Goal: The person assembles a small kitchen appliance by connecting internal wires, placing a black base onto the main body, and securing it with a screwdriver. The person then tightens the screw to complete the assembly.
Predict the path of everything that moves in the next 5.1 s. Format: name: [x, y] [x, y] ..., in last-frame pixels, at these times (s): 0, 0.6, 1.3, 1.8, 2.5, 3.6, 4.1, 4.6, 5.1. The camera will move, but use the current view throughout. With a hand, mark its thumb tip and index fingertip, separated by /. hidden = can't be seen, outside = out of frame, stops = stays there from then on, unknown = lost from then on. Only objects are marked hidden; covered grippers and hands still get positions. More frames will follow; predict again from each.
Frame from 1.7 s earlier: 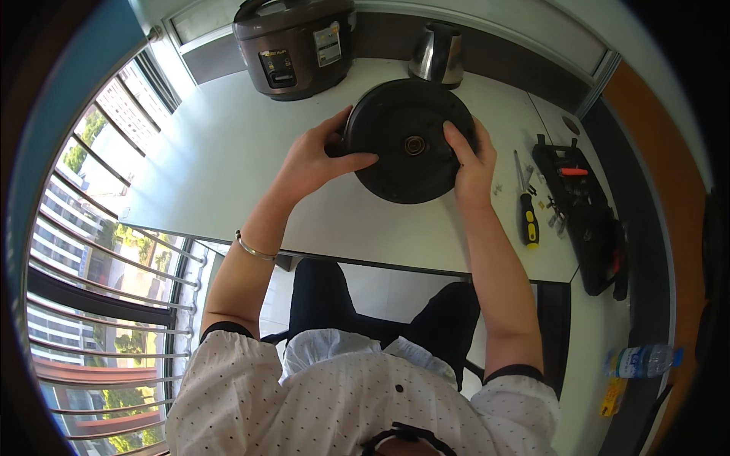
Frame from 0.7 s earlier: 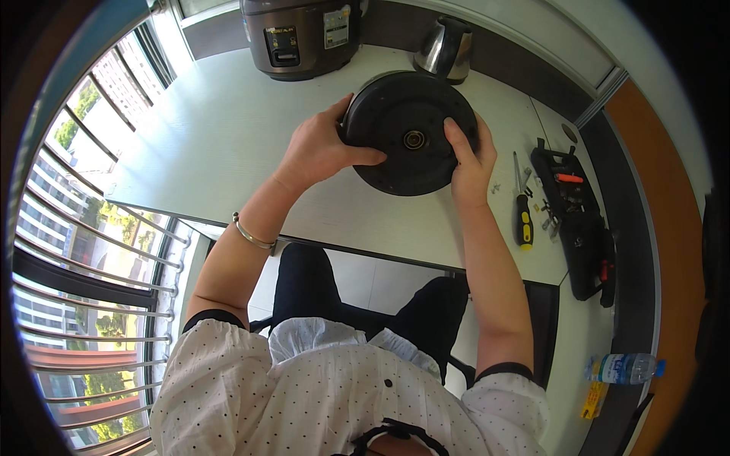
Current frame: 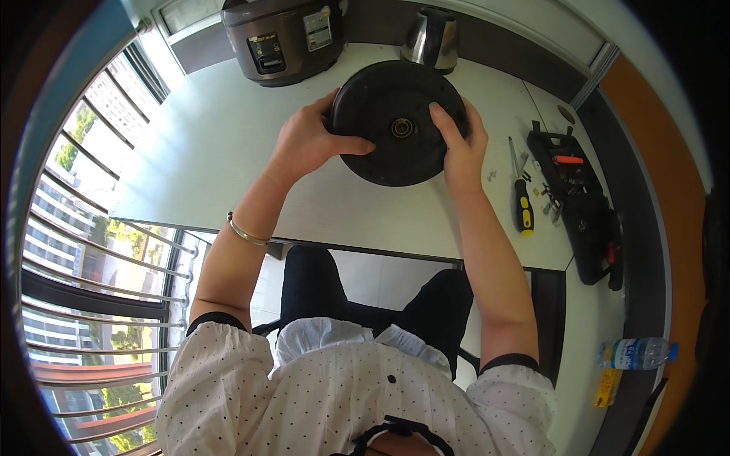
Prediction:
kettle with round black base: [399, 123] [393, 122] [392, 124] [384, 121] [387, 116] [391, 121] stops
left hand: [366, 148]/[354, 104] [363, 146]/[351, 109] [364, 147]/[349, 114] [357, 142]/[344, 119] [360, 138]/[346, 115] [369, 149]/[347, 102] [342, 127]/[340, 101] [336, 134]/[335, 100] [335, 129]/[339, 103]
right hand: [432, 106]/[444, 92] [431, 105]/[437, 92] [428, 107]/[436, 93] [421, 111]/[431, 88] [407, 120]/[433, 86] [410, 124]/[434, 92] [411, 124]/[436, 90] [408, 124]/[433, 87] [430, 106]/[436, 89]

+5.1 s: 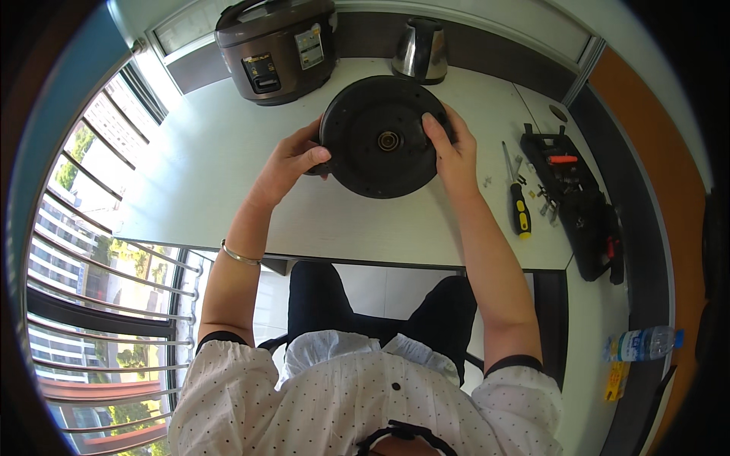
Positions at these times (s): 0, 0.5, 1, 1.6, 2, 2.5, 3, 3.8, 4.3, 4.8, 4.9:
left hand: [333, 146]/[335, 120] [339, 138]/[340, 124] [363, 166]/[340, 116] [366, 165]/[344, 129] [363, 165]/[342, 128] [365, 158]/[346, 125] [365, 156]/[345, 128] [365, 158]/[347, 125] [360, 153]/[345, 125] [363, 156]/[349, 119] [365, 157]/[350, 119]
right hand: [423, 118]/[428, 101] [429, 113]/[430, 99] [430, 114]/[430, 102] [430, 114]/[429, 105] [427, 117]/[427, 105] [430, 112]/[433, 103] [409, 125]/[432, 102] [408, 128]/[433, 103] [407, 132]/[431, 103] [409, 132]/[435, 102] [412, 129]/[437, 101]

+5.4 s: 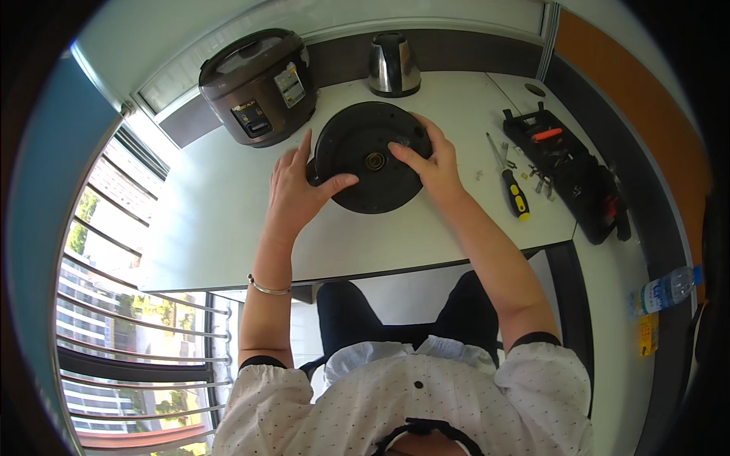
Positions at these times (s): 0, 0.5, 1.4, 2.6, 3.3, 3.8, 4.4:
kettle with round black base: [373, 157] [361, 162] [372, 168] [373, 155] [356, 147] [357, 150] [359, 154]
left hand: [352, 177]/[318, 131] [342, 135]/[330, 113] [358, 146]/[352, 117] [362, 118]/[354, 103] [340, 112]/[338, 100] [340, 118]/[336, 101] [341, 124]/[337, 103]
right hand: [392, 148]/[404, 116] [376, 153]/[389, 114] [404, 136]/[405, 125] [410, 120]/[408, 121] [388, 103]/[396, 110] [388, 105]/[400, 116] [385, 113]/[395, 123]

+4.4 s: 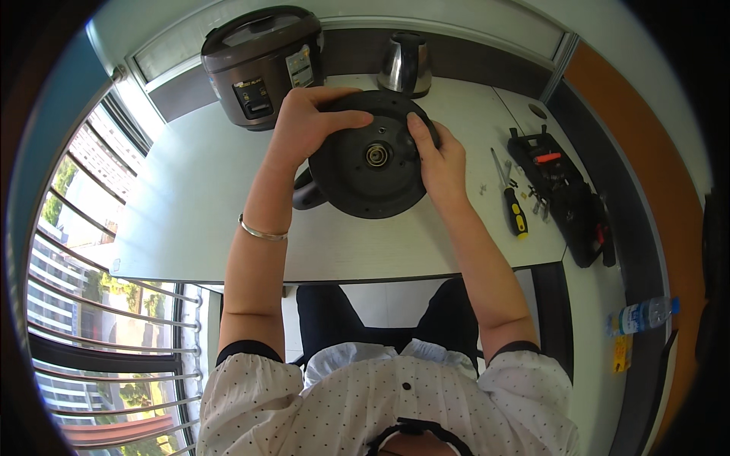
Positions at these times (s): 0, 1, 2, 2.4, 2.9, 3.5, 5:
kettle with round black base: [374, 154] [376, 160] [377, 161] [384, 155] [384, 149] [383, 147] [390, 149]
small silver screw: hidden hidden hidden hidden [482, 190] [481, 192] [403, 127]
left hand: [364, 120]/[359, 96] [370, 127]/[368, 100] [376, 131]/[373, 102] [382, 123]/[382, 101] [383, 112]/[384, 90] stops
right hand: [412, 117]/[412, 127] [415, 130]/[416, 131] [417, 136]/[417, 134] [450, 143]/[438, 142] [500, 195]/[500, 191] [487, 196]/[485, 194] [408, 133]/[408, 124]

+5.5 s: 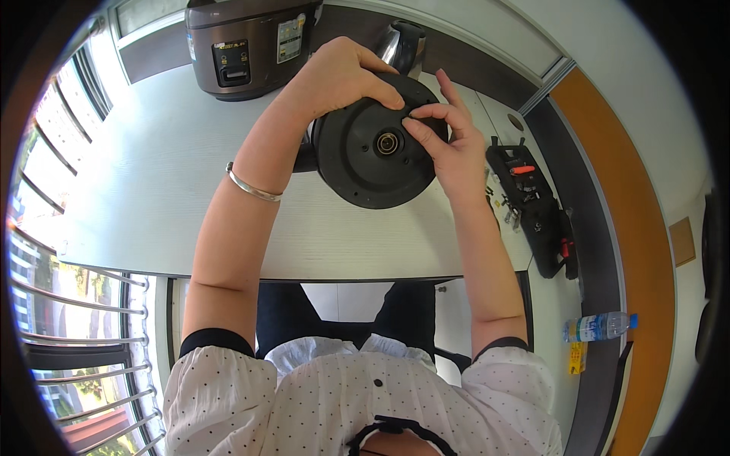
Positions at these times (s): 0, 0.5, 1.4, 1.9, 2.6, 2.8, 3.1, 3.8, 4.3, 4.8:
black and yellow screwdriver: [488, 199] [488, 199] [488, 199] [488, 199] [488, 199] [488, 199] [487, 204] [513, 196] [531, 248] [476, 239]
right hand: [406, 123]/[410, 113] [406, 128]/[411, 121] [408, 126]/[418, 122] [402, 123]/[418, 122] [409, 130]/[430, 124] [456, 152]/[467, 144] [493, 210]/[488, 200] [504, 224]/[506, 207] [522, 303]/[545, 285] [466, 297]/[484, 277]

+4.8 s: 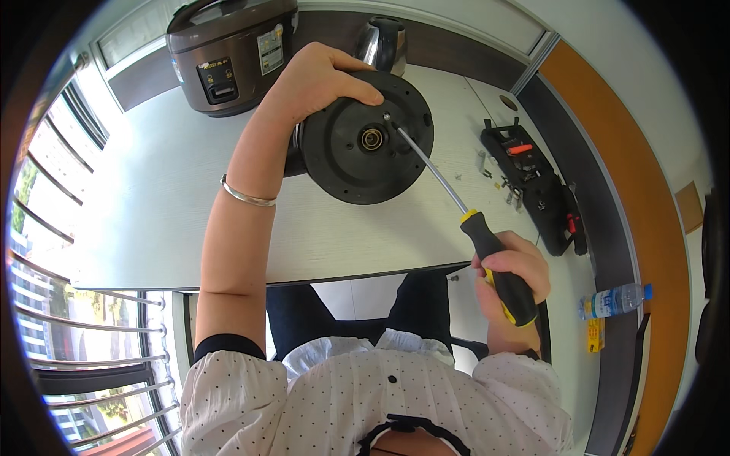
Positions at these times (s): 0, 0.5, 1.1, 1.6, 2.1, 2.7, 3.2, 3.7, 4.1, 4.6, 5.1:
black and yellow screwdriver: [471, 221] [464, 213] [464, 211] [464, 212] [470, 207] [474, 200] [474, 199] [485, 191] [483, 193] [487, 186] [486, 177]
right hand: [467, 281]/[482, 259] [461, 272]/[476, 250] [460, 269]/[475, 249] [462, 269]/[478, 247] [474, 265]/[495, 232] [482, 258]/[498, 222] [483, 252]/[502, 220] [494, 245]/[524, 215] [492, 244]/[525, 215] [493, 234]/[536, 204] [492, 209]/[536, 183]

